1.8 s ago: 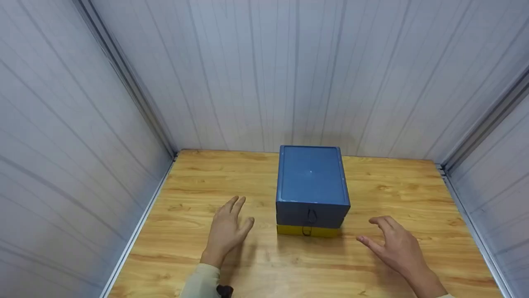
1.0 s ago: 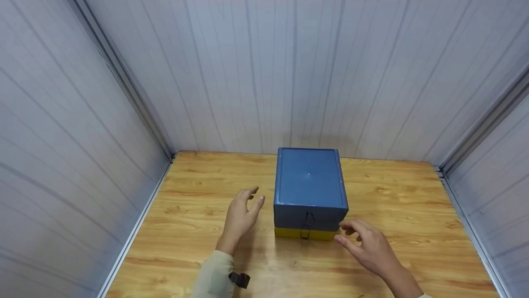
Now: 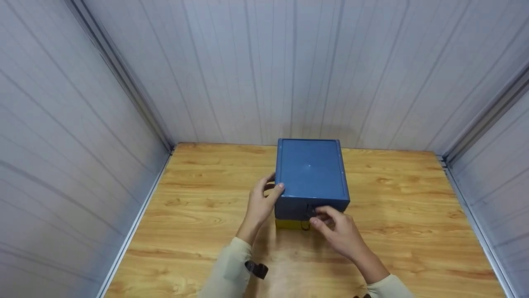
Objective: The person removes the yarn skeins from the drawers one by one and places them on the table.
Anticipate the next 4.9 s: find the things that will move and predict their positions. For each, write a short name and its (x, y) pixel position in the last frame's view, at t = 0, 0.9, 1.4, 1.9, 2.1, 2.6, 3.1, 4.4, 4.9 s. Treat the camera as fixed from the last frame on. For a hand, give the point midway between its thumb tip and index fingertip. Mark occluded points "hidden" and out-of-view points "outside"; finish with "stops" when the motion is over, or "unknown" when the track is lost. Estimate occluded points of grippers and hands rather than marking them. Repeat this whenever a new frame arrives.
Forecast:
blue top drawer: (311, 205) (311, 210) (312, 216) (312, 226) (313, 229) (313, 236) (313, 239) stops
right hand: (309, 215) (306, 220) (308, 231) (308, 243) (309, 246) (310, 257) (311, 260) (316, 233) (307, 223)

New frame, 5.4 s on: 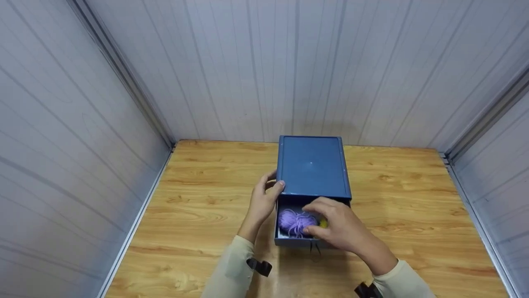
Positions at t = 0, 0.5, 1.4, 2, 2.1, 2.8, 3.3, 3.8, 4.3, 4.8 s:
purple yarn skein: (298, 222) (300, 221) (308, 222) (320, 215) (323, 212) (356, 203) (372, 198) (373, 202) (369, 206) (367, 213)
right hand: (300, 219) (295, 222) (305, 217) (317, 210) (322, 209) (357, 198) (374, 194) (375, 198) (373, 203) (372, 209)

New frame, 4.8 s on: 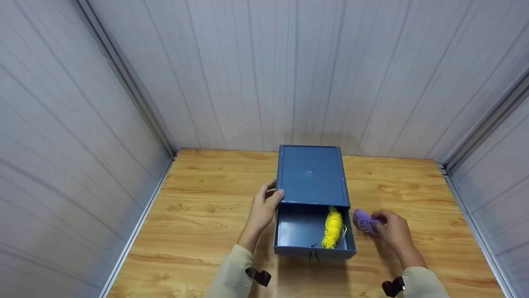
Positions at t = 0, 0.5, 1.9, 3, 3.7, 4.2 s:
yellow yarn skein: (332, 228) (332, 228) (332, 228) (332, 228) (329, 235) (321, 233)
right hand: (371, 218) (371, 221) (364, 213) (326, 231) (322, 229) (317, 230)

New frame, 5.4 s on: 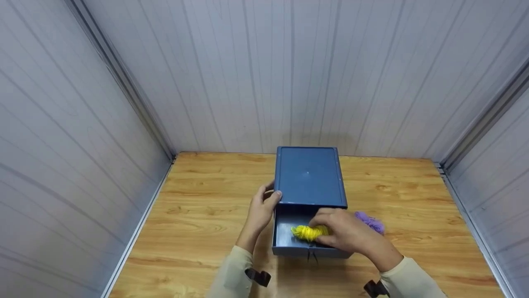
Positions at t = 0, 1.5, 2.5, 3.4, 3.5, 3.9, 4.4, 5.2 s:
yellow yarn skein: (311, 233) (349, 218) (382, 216) (394, 222) (395, 223) (394, 227) stops
right hand: (309, 233) (344, 220) (378, 216) (393, 223) (394, 225) (392, 228) (390, 225) (391, 220)

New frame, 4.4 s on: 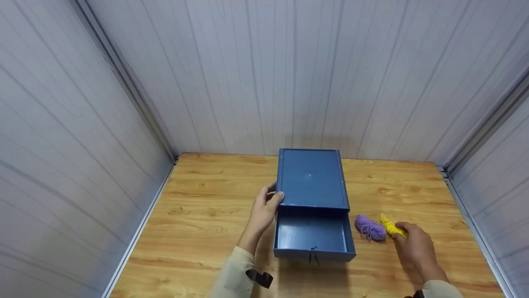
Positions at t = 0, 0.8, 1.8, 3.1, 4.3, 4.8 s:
right hand: (393, 229) (393, 223) (362, 241) (333, 272) (312, 270) (309, 262)

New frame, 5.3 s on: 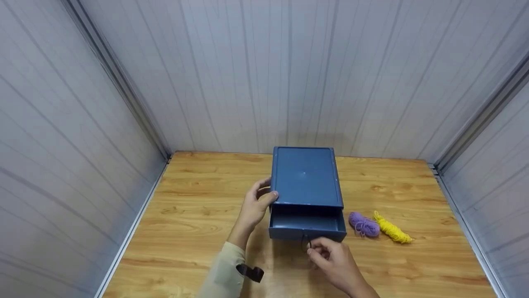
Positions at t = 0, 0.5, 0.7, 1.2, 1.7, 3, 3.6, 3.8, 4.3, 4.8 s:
blue top drawer: (308, 229) (307, 220) (306, 216) (306, 212) stops
blue middle drawer: hidden hidden hidden (303, 223) (303, 223) (304, 223) (304, 234) (305, 239) (305, 249) (306, 253)
right hand: (305, 249) (304, 237) (305, 231) (305, 223) (305, 225) (300, 236) (301, 250) (302, 256) (303, 270) (304, 276)

